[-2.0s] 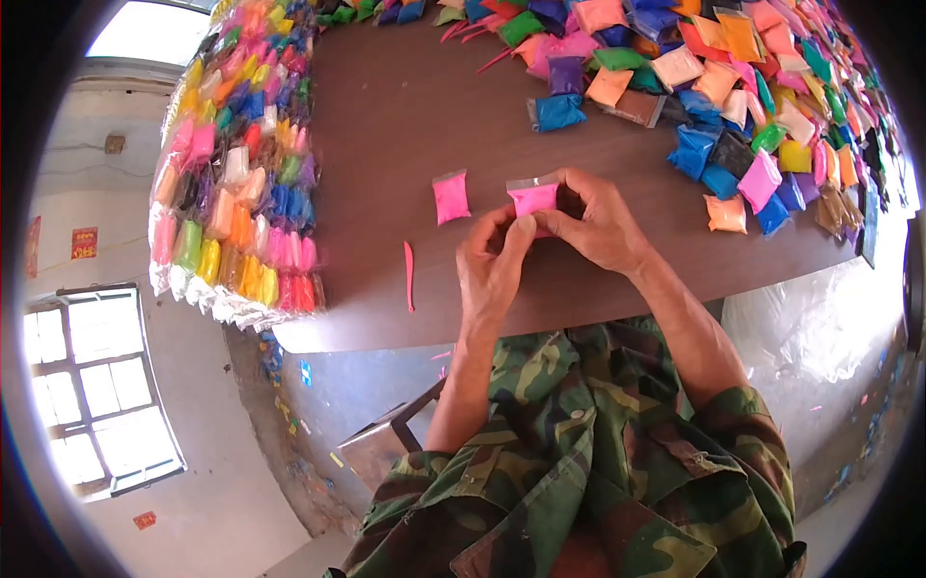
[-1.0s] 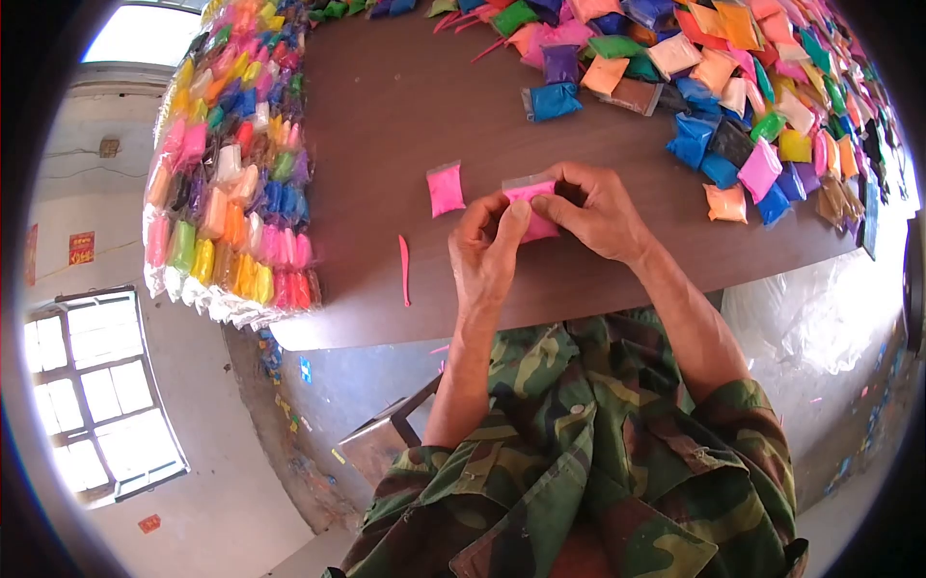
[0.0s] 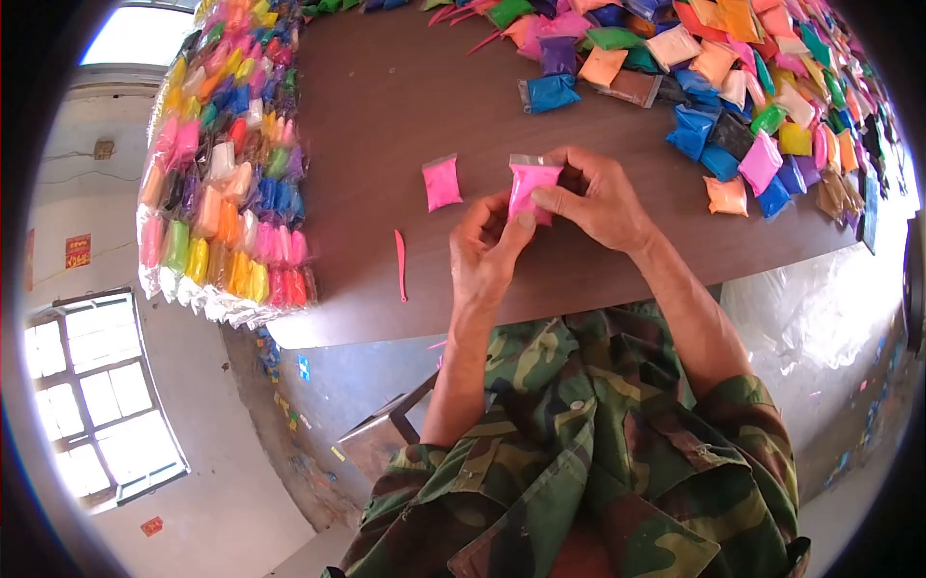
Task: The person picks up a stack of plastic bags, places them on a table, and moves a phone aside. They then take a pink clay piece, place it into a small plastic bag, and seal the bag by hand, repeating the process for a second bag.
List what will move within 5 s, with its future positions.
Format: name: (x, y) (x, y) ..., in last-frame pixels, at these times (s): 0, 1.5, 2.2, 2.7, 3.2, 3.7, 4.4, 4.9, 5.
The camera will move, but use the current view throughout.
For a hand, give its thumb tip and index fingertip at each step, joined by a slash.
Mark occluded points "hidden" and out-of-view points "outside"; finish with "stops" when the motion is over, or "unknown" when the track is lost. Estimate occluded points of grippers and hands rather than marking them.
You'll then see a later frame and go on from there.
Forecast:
left hand: (527, 206)/(526, 199) (514, 202)/(511, 195) (527, 202)/(519, 192) (524, 206)/(520, 204) (513, 205)/(514, 210) (506, 200)/(507, 197) (515, 199)/(514, 196) stops

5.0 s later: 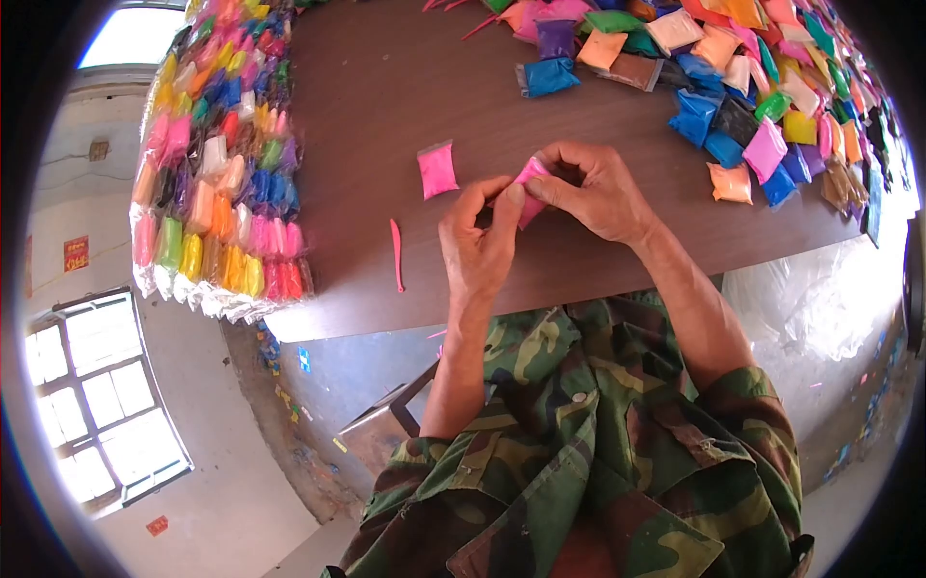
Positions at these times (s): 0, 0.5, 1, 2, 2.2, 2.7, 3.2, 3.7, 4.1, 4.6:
pink clay packet: (530, 186) (525, 184) (521, 188) (514, 181) (516, 180) (519, 185) (522, 189) (518, 212) (503, 251) (509, 280)
left hand: (516, 187)/(511, 181) (519, 193)/(507, 184) (514, 200)/(508, 189) (512, 203)/(497, 184) (519, 203)/(506, 188) (515, 197)/(501, 182) (514, 192)/(507, 186) (504, 217)/(502, 209) (496, 264)/(492, 252) (509, 295)/(506, 282)
right hand: (533, 187)/(529, 179) (527, 184)/(525, 173) (530, 181)/(526, 173) (527, 195)/(525, 179) (529, 191)/(528, 178) (524, 196)/(523, 182) (530, 194)/(527, 187) (523, 214)/(521, 202) (511, 256)/(510, 235) (516, 292)/(514, 268)

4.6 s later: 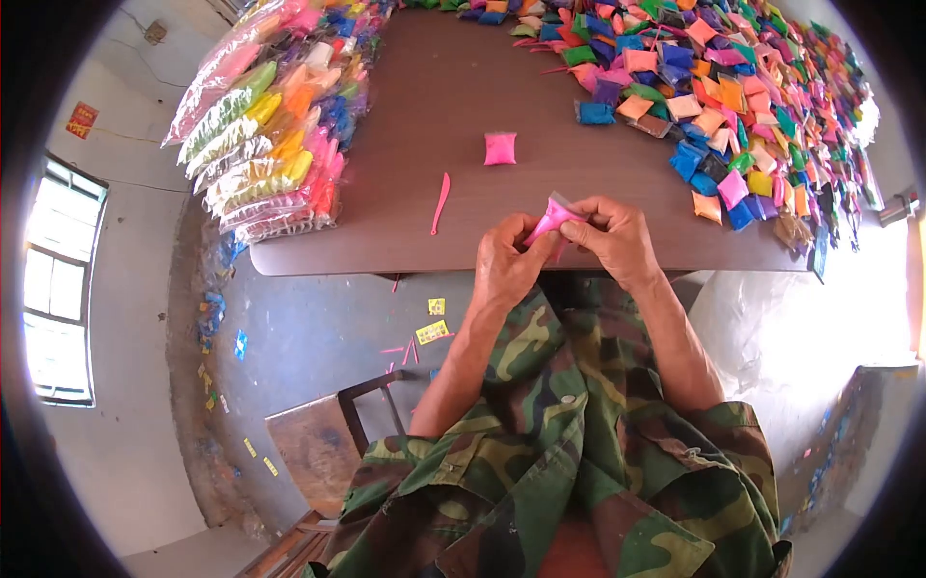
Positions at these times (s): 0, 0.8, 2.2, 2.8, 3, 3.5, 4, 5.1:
pink clay packet: (556, 221) (580, 211) (586, 209) stops
pink plastic sculpting knife: (440, 204) (440, 204) hidden hidden (589, 188) (588, 186) (567, 190) (579, 179)
left hand: (553, 233)/(546, 230) (472, 198)/(458, 193) (565, 216)/(565, 211) (582, 196)/(582, 194) (582, 186)/(580, 185) (580, 183)/(577, 182) (558, 191)/(556, 189) (570, 177)/(568, 176)
right hand: (564, 225)/(562, 213) (595, 204)/(601, 180) (604, 242)/(594, 220) stops

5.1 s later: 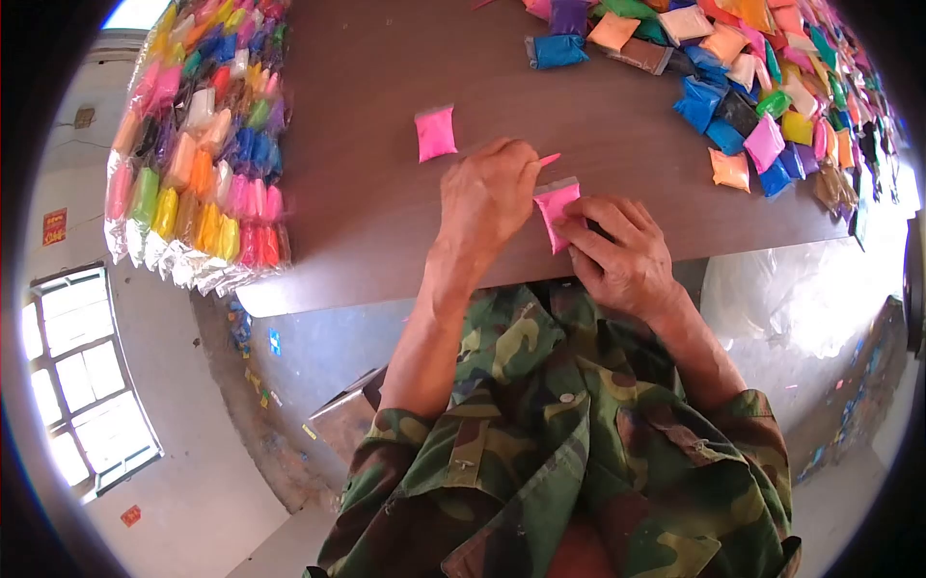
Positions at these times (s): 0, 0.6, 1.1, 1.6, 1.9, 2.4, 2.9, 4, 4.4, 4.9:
pink plastic sculpting knife: (543, 162) (540, 182) (538, 199) (515, 208) (515, 202) (516, 191) (514, 186) hidden hidden (570, 171)
left hand: (530, 162)/(527, 160) (534, 205)/(530, 204) (525, 206)/(523, 205) (508, 217)/(504, 216) (519, 227)/(517, 225) (509, 200)/(503, 199) (505, 194)/(500, 195) (543, 206)/(541, 203) (552, 190)/(548, 187) (553, 177)/(550, 175)
right hand: (585, 243)/(565, 222) (574, 244)/(570, 221) (572, 243)/(570, 222) (571, 244)/(569, 223) (571, 237)/(564, 215) (570, 227)/(564, 211) (568, 228)/(564, 211) (579, 219)/(572, 198) stops

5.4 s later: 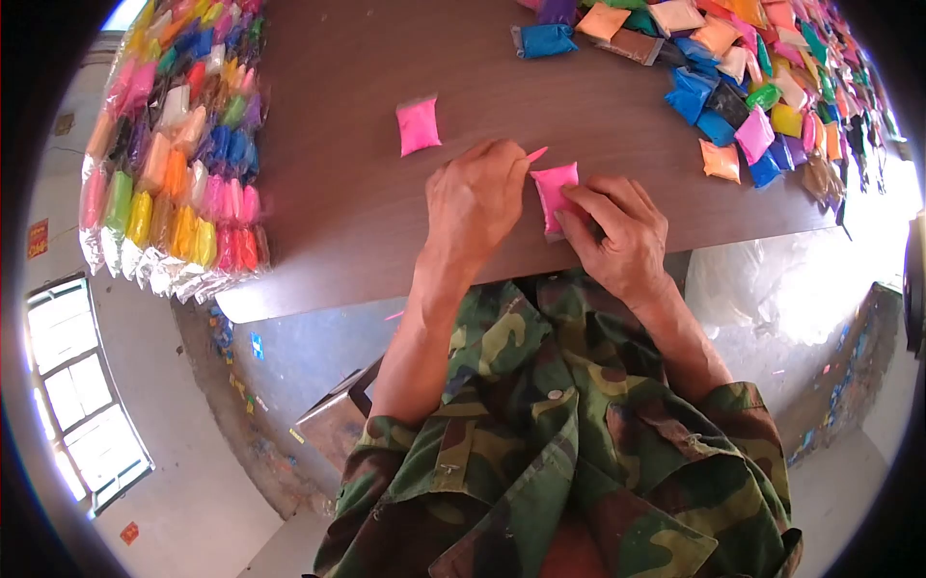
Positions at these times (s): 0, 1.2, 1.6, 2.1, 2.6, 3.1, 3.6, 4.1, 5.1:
pink clay packet: (557, 197) (549, 202) (554, 200) (555, 201) (550, 205) (546, 199) (546, 200) (492, 116) (456, 110)
pink plastic sculpting knife: (531, 158) hidden (543, 217) (507, 213) (425, 202) (511, 189) (518, 174) (337, 197) (338, 197)
left hand: (520, 164)/(514, 161) (523, 227)/(519, 228) (527, 227)/(522, 231) (498, 224)/(494, 227) (420, 219)/(416, 216) (505, 204)/(504, 199) (510, 187)/(510, 177) (335, 207)/(334, 203) (335, 206)/(333, 201)
right hand: (570, 209)/(572, 191) (566, 211)/(571, 187) (565, 210)/(575, 187) (563, 211)/(584, 195) (555, 237)/(560, 203) (557, 227)/(548, 204) (555, 227)/(550, 205) (486, 134)/(489, 110) (442, 136)/(460, 104)

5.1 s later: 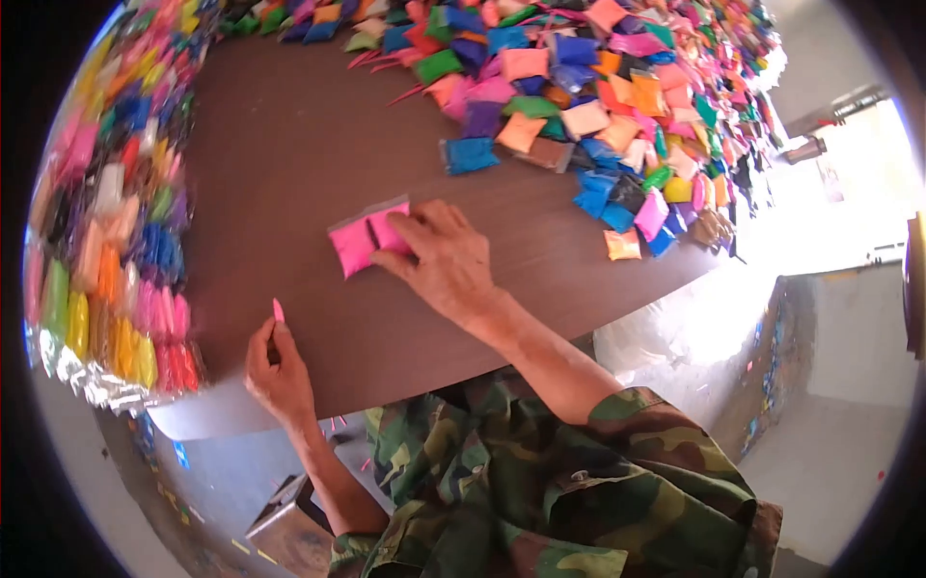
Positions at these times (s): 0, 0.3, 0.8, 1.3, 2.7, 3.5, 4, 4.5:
pink plastic sculpting knife: (278, 315) (275, 317) (272, 314) (262, 316) (419, 340) (420, 334) (425, 351) (437, 357)
pink clay packet: hidden (720, 192) (708, 192) (717, 210) (471, 355) (470, 351) (467, 351) (488, 344)
left hand: (277, 325)/(272, 319) (275, 324)/(268, 318) (272, 321)/(264, 315) (264, 324)/(256, 320) (437, 332)/(441, 344) (442, 325)/(443, 340) (454, 342)/(447, 344) (484, 359)/(460, 347)
right hand: (381, 257)/(398, 226) (445, 241)/(458, 219) (695, 204)/(709, 197) (714, 220)/(703, 213) (470, 345)/(455, 341) (471, 336)/(454, 335) (475, 343)/(456, 334) (484, 321)/(468, 319)

